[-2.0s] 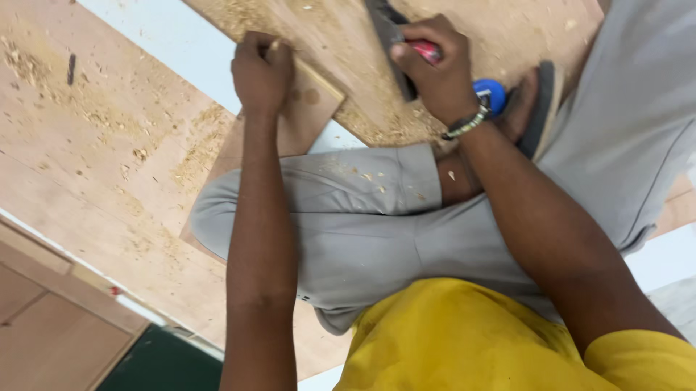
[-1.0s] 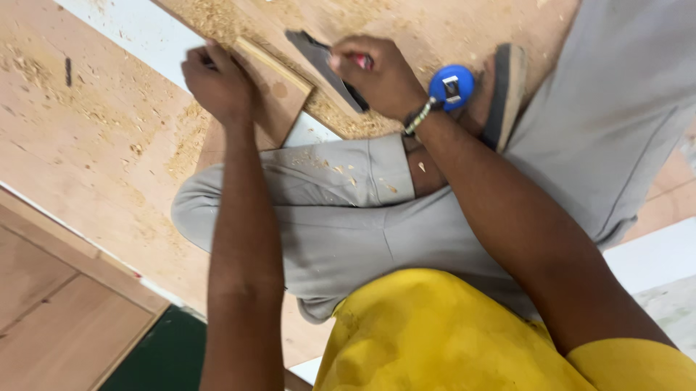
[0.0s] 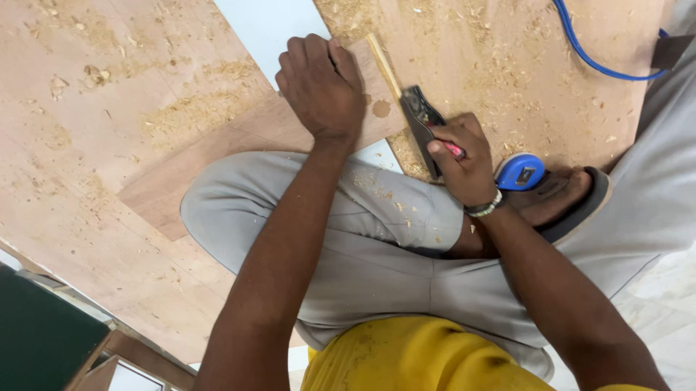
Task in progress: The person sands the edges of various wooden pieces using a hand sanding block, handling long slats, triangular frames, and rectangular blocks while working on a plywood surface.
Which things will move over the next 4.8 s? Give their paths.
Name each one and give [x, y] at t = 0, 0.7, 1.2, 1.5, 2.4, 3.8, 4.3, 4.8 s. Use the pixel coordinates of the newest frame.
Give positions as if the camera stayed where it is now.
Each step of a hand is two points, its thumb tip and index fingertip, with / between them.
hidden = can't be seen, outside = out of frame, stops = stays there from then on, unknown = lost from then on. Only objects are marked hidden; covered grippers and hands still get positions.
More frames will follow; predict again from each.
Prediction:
small metal hand plane with red handle: [426, 130] [415, 95] [424, 143] [383, 29] [506, 96] [459, 127] [424, 147] [430, 150]
plywood plank with a round hole: [272, 128] [289, 123] [268, 134] [268, 133] [275, 136] [332, 137] [337, 150] [336, 143]
left hand: [337, 42]/[331, 57] [334, 38]/[327, 51] [348, 47]/[338, 53] [348, 42]/[338, 48] [338, 41]/[328, 43] [353, 78]/[321, 80] [358, 76]/[345, 75] unknown
right hand: [427, 139]/[426, 123] [408, 121]/[417, 104] [411, 158]/[417, 139] [371, 33]/[381, 19] [513, 109]/[516, 110] [461, 127]/[462, 127] [415, 169]/[429, 147] [429, 177]/[433, 161]

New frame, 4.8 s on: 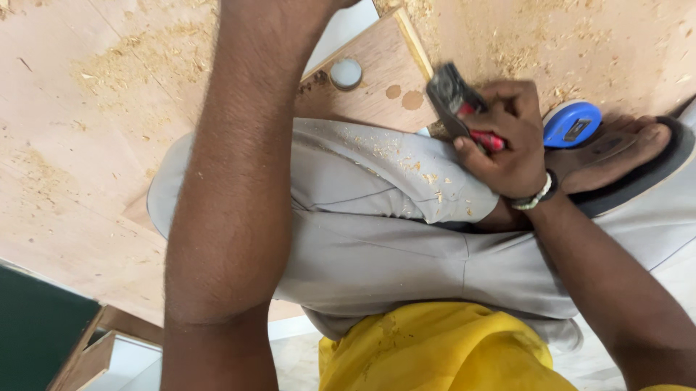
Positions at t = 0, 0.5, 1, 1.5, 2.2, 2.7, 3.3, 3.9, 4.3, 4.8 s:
small metal hand plane with red handle: [459, 106] [433, 48] [457, 81] [425, 40] [451, 62] outside [572, 43] [539, 20] [524, 41] [474, 55]
plywood plank with a round hole: [338, 98] [336, 87] [334, 84] [331, 76] [331, 75] [332, 75] [377, 69] [328, 38] [332, 65] [348, 65]
right hand: [455, 142]/[462, 121] [431, 78]/[440, 59] [456, 111]/[462, 98] [429, 77]/[437, 62] [445, 85]/[452, 71] outside [633, 34]/[547, 29] [576, 15]/[519, 0] [534, 50]/[510, 37] [471, 79]/[483, 39]

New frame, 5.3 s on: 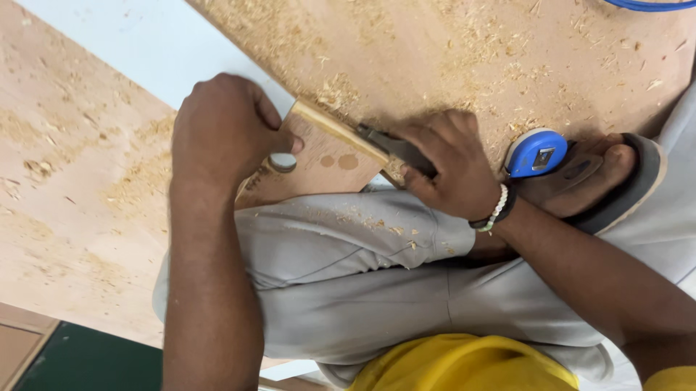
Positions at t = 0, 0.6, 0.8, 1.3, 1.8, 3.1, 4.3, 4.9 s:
small metal hand plane with red handle: [399, 149] [360, 127] [318, 91] [293, 81] [329, 91] [363, 116] [401, 147] [467, 99]
plywood plank with a round hole: [299, 177] [297, 178] [300, 181] [304, 184] [309, 180] [314, 177] [320, 170] [318, 163]
left hand: [297, 147]/[270, 135] [304, 148]/[269, 136] [313, 148]/[280, 136] [314, 152]/[285, 136] [320, 151]/[289, 130] [325, 144]/[281, 110] [329, 133]/[291, 91] [329, 127]/[291, 98]
right hand: [404, 172]/[398, 131] [365, 126]/[372, 127] [332, 88]/[342, 94] [310, 77]/[326, 80] [332, 92]/[350, 94] [367, 125]/[378, 125] [400, 158]/[404, 152] [502, 71]/[476, 87]

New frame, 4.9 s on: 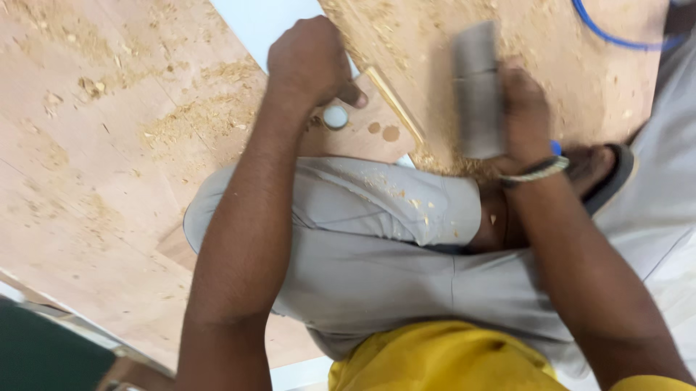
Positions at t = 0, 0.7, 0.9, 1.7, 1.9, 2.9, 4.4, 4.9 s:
small metal hand plane with red handle: [480, 92] [554, 99] [564, 101] [531, 112] [526, 114] [504, 130] [377, 40] [416, 113]
plywood plank with a round hole: [343, 138] [346, 117] [341, 114] [334, 128] [331, 133] [362, 132] [359, 140] [360, 150]
left hand: [360, 105]/[332, 75] [352, 83]/[332, 75] [350, 76]/[331, 65] [405, 102]/[365, 51] [392, 87]/[356, 56] [393, 80]/[358, 64] [371, 89]/[349, 71] [360, 81]/[347, 69]
right hand: [511, 67]/[487, 85] [597, 107]/[539, 72] [606, 114]/[554, 68] [564, 123]/[519, 83] [557, 123]/[517, 84] [498, 151]/[489, 128] [381, 76]/[390, 61] [408, 135]/[420, 120]

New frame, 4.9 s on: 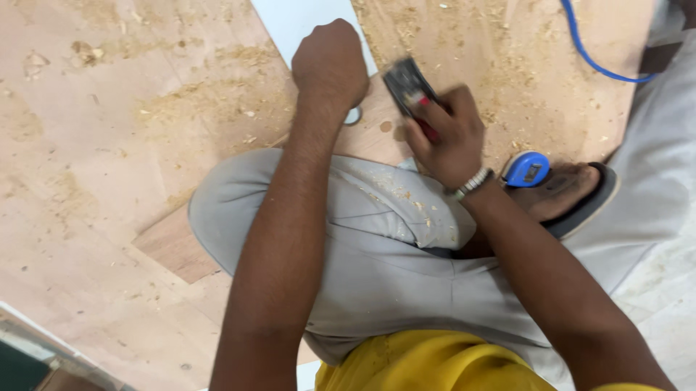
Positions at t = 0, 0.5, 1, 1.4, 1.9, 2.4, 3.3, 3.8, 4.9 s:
small metal hand plane with red handle: [414, 98] [422, 114] [429, 119] [428, 56] [512, 117] [485, 110] [422, 144] [402, 108] [355, 10]
plywood plank with a round hole: [355, 139] [353, 136] [356, 131] [356, 132] [350, 128] [330, 114] [330, 126] [331, 129] [330, 135]
left hand: [355, 68]/[343, 56] [368, 80]/[344, 60] [375, 77]/[347, 56] [370, 78]/[352, 60] [385, 61]/[358, 53] [387, 92]/[346, 32] [341, 86]/[327, 76] [342, 93]/[327, 76] [337, 97]/[324, 83]
right hand: [406, 122]/[418, 105] [411, 131]/[421, 117] [418, 137]/[425, 120] [421, 67]/[431, 63] [531, 115]/[525, 123] [496, 106]/[492, 111] [418, 157]/[424, 150] [403, 121]/[412, 114] [354, 14]/[362, 9]

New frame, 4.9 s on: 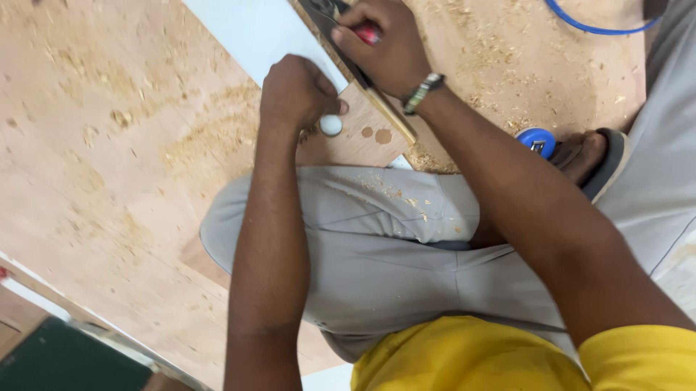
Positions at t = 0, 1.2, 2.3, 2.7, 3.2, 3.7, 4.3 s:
small metal hand plane with red handle: [343, 30] [459, 111] [454, 116] [455, 121] [447, 117] [442, 127] [431, 120]
plywood plank with a round hole: [337, 148] [331, 124] [334, 134] [334, 134] [341, 124] [348, 124] [361, 134]
left hand: [342, 111]/[328, 101] [375, 127]/[385, 102] [372, 141]/[395, 115] [364, 142]/[381, 112] [393, 143]/[350, 64] [382, 138]/[347, 71] [368, 123]/[347, 84]
right hand: [342, 34]/[349, 28] [462, 104]/[463, 105] [455, 111]/[459, 111] [457, 119]/[464, 117] [447, 121]/[453, 116] [442, 147]/[446, 134] [430, 143]/[436, 130]

